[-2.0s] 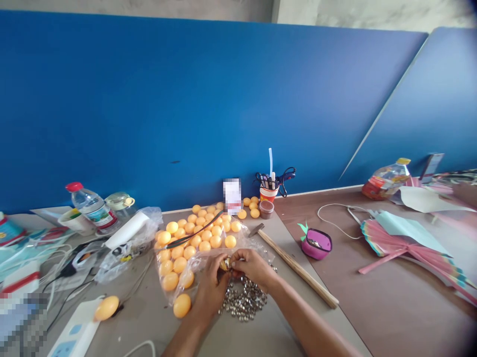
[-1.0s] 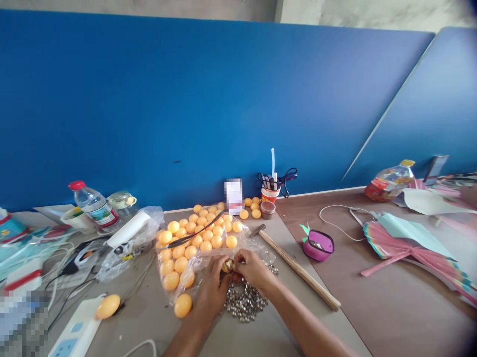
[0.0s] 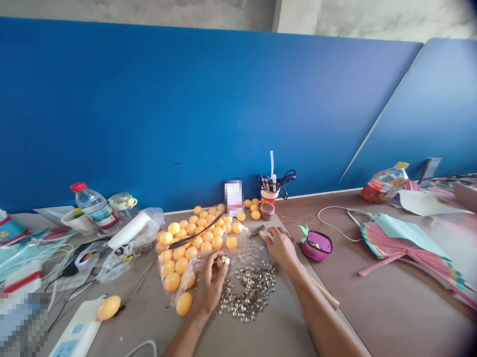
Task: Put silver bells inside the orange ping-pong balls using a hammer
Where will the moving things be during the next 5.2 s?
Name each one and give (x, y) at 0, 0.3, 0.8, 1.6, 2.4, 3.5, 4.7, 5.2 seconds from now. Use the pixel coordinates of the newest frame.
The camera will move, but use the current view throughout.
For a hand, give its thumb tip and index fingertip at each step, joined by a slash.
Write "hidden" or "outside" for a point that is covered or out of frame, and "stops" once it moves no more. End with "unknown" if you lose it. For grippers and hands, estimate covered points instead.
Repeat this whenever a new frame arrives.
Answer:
right hand: (269, 236)/(267, 232) (246, 262)/(243, 268) (242, 276)/(237, 275) (244, 259)/(241, 258) (235, 265)/(233, 264) (236, 268)/(236, 264) (270, 240)/(268, 235) (240, 274)/(236, 279)

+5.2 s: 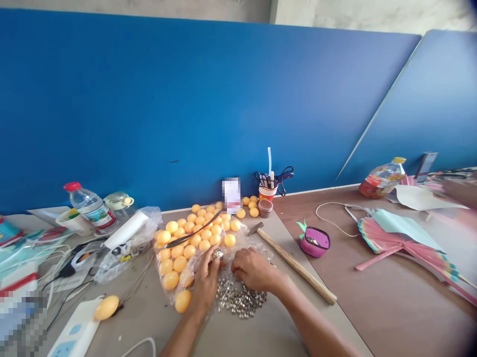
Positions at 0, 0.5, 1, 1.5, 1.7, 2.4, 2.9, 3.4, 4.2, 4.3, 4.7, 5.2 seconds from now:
hammer with wooden handle: (291, 260) (291, 260) (291, 260) (291, 260) (291, 260) (291, 260) (291, 260) (291, 260) (283, 251) (272, 256) (262, 260) (263, 259)
left hand: (218, 256)/(218, 246) (219, 256)/(218, 245) (221, 259)/(218, 246) (224, 262)/(221, 249) (224, 261)/(223, 250) (225, 265)/(223, 251) (225, 267)/(225, 253) (224, 260)/(221, 250) stops
right hand: (239, 272)/(235, 277) (240, 276)/(240, 274) (242, 269)/(239, 272) (231, 259)/(232, 260) (230, 260)/(229, 258) (228, 262)/(229, 263) (230, 264)/(233, 262) (246, 243)/(247, 244) (264, 230)/(260, 234) (252, 242)/(251, 250) (243, 251)/(245, 261) (243, 249)/(243, 257)

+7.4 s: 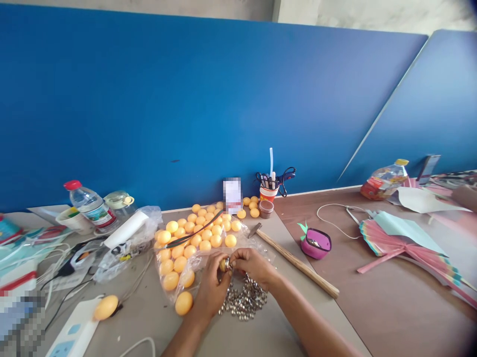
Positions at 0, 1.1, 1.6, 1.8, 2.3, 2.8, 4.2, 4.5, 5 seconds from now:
orange ping-pong ball with silver bells: (225, 264) (227, 265) (228, 266) (228, 267) (225, 261) (216, 258) (212, 256) (214, 255) (217, 258)
hammer with wooden handle: (292, 258) (292, 258) (292, 258) (292, 258) (292, 258) (298, 262) (277, 249) (287, 254) (292, 258)
left hand: (227, 271)/(229, 256) (227, 272)/(231, 258) (227, 274)/(232, 259) (226, 275)/(232, 259) (227, 269)/(224, 253) (220, 262)/(216, 249) (218, 259)/(212, 247) (219, 259)/(211, 248) (223, 263)/(215, 250)
right hand: (233, 265)/(231, 266) (235, 266)/(233, 266) (235, 266)/(235, 265) (236, 267)/(236, 265) (241, 248)/(243, 249) (271, 241)/(269, 240) (254, 235)/(249, 236) (265, 234)/(263, 236) (259, 236)/(253, 232)

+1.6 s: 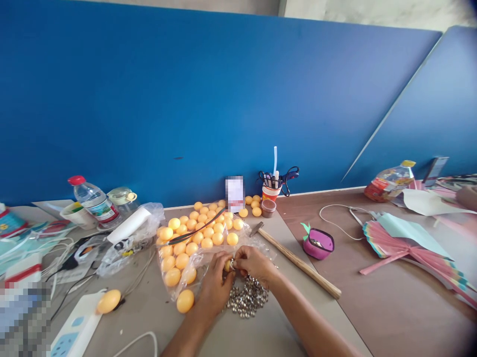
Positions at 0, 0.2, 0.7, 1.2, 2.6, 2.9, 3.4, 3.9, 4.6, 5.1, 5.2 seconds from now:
orange ping-pong ball with silver bells: (230, 265) (230, 265) (226, 259) (217, 256) (213, 254) (216, 253) (219, 256) (219, 255) (216, 252) (209, 251) (210, 251)
hammer with wooden handle: (294, 258) (294, 258) (294, 258) (300, 262) (279, 249) (289, 254) (294, 258) stops
left hand: (228, 273)/(233, 258) (228, 273)/(234, 257) (229, 268)/(226, 251) (221, 260)/(217, 247) (219, 257)/(214, 245) (221, 258)/(213, 246) (225, 262)/(217, 248) (226, 261)/(218, 248) (220, 254)/(216, 247) (201, 248)/(214, 256) unknown
right hand: (236, 265)/(237, 263) (237, 265)/(237, 264) (243, 247)/(245, 247) (273, 241)/(271, 240) (256, 234)/(251, 235) (266, 234)/(265, 235) (261, 235)/(255, 231) (242, 270)/(238, 272) (240, 270)/(236, 271) (243, 273)/(239, 274) (243, 273)/(238, 273)

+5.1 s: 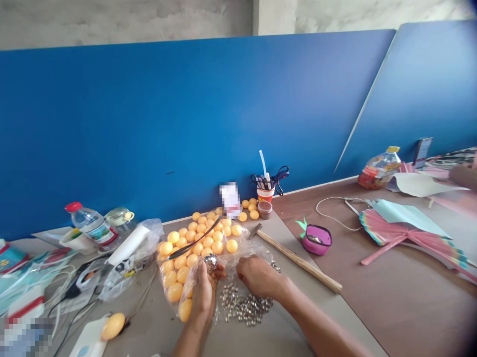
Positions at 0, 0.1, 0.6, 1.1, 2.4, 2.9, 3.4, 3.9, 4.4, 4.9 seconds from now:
orange ping-pong ball with silver bells: (211, 261) (211, 261) (214, 260) (212, 262) (223, 263) stops
right hand: (248, 280)/(243, 280) (248, 279)/(243, 280) (243, 265)/(232, 271) (241, 257)/(231, 257) (237, 262)/(231, 261) (234, 267)/(232, 266) (233, 268)/(232, 266) (232, 267)/(232, 268) stops

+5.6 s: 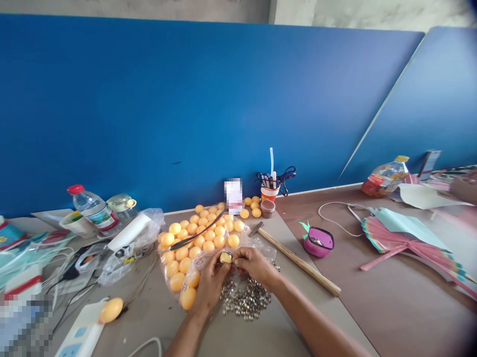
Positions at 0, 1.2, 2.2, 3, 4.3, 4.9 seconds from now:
left hand: (228, 261)/(228, 250) (228, 263)/(226, 251) (229, 263)/(225, 251) (225, 257)/(221, 250) (223, 258)/(217, 247) (222, 257)/(217, 247)
right hand: (236, 264)/(235, 266) (235, 263)/(234, 263) (237, 257)/(237, 258) (271, 237)/(268, 237) (268, 233)/(266, 232) (251, 266)/(243, 267)

